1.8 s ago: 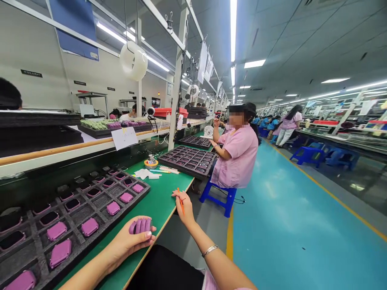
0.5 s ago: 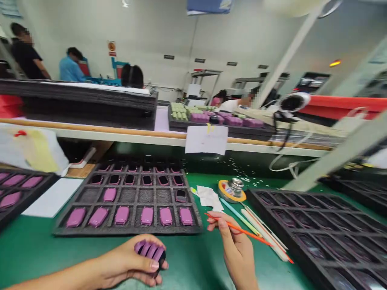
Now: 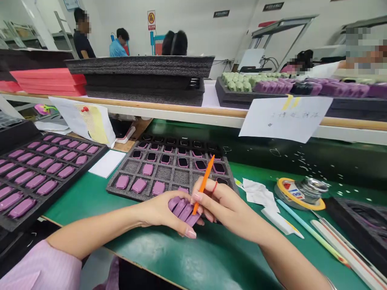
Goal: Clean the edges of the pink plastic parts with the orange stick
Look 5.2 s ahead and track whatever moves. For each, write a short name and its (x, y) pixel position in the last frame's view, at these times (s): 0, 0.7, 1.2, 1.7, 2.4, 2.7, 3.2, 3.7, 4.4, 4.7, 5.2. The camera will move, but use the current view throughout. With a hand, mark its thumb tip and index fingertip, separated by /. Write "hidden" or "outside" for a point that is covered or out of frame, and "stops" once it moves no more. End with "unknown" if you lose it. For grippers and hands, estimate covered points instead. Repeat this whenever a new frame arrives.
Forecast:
stack of pink plastic watch cases: (184, 211) (182, 197) (181, 192) (180, 194) (178, 196) (176, 181) (171, 173) (172, 174) (169, 171) (170, 172) (171, 179)
orange stick: (204, 184) (186, 171) (185, 170) (184, 174) (181, 178) (209, 153) (194, 178) (189, 174) (203, 172) (261, 207) (246, 206)
left hand: (198, 242)/(200, 213) (180, 220)/(186, 202) (177, 214)/(188, 196) (177, 218)/(188, 200) (175, 220)/(187, 204) (183, 202)/(188, 175) (184, 190)/(180, 161) (185, 188)/(180, 164) (183, 187)/(177, 161) (182, 189)/(180, 162) (185, 195)/(185, 173)
right hand: (191, 192)/(195, 205) (177, 180)/(189, 190) (176, 182)/(185, 182) (177, 180)/(187, 185) (177, 180)/(186, 186) (197, 156)/(194, 164) (182, 180)/(181, 170) (177, 176)/(178, 164) (189, 165)/(179, 162) (254, 196)/(248, 203) (170, 195)/(168, 157)

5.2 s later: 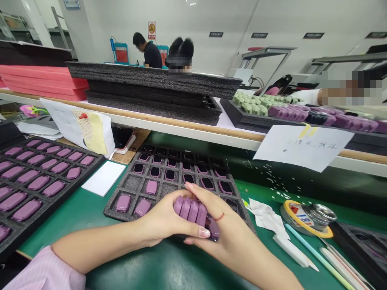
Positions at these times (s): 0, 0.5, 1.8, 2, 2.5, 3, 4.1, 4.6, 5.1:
stack of pink plastic watch cases: (191, 212) (200, 219) (199, 215) (201, 215) (201, 215) (201, 217) (195, 221) (197, 223) (203, 217)
orange stick: (276, 248) (266, 261) stops
left hand: (216, 239)/(205, 202) (200, 189)/(209, 208) (210, 253)/(206, 205) (211, 254)/(213, 212) (213, 253)/(213, 213) (211, 255)/(211, 208) (208, 252)/(212, 201) (209, 238)/(215, 206) (219, 247)/(213, 204)
right hand: (188, 229)/(189, 186) (190, 222)/(201, 175) (184, 221)/(190, 180) (185, 224)/(191, 185) (184, 224)/(197, 177) (185, 229)/(205, 175) (183, 234)/(184, 202) (187, 236)/(188, 179) (186, 222)/(207, 172)

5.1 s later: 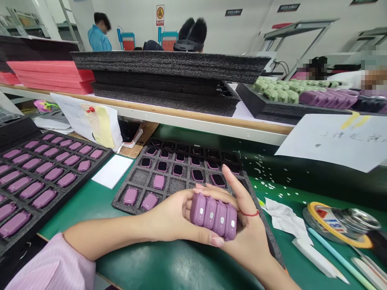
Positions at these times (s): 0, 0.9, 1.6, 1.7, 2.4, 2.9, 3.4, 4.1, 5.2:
stack of pink plastic watch cases: (213, 217) (197, 210) (188, 214) (189, 215) (191, 217) (191, 217) (193, 218) (193, 219) (190, 218)
orange stick: (286, 271) hidden (350, 250) outside (315, 211) (234, 229) (241, 224) (241, 232) (222, 214)
left hand: (231, 252)/(225, 203) (216, 237)/(203, 208) (200, 235)/(195, 207) (200, 235)/(196, 208) (204, 243)/(197, 209) (204, 242)/(200, 211) (206, 241)/(199, 211) (205, 244)/(200, 212) (204, 243)/(199, 214)
right hand: (193, 221)/(219, 169) (198, 235)/(202, 180) (347, 244)/(345, 224) outside (282, 199)/(268, 203) (211, 225)/(209, 231) (210, 220)/(209, 229) (208, 225)/(208, 233) (195, 214)/(198, 226)

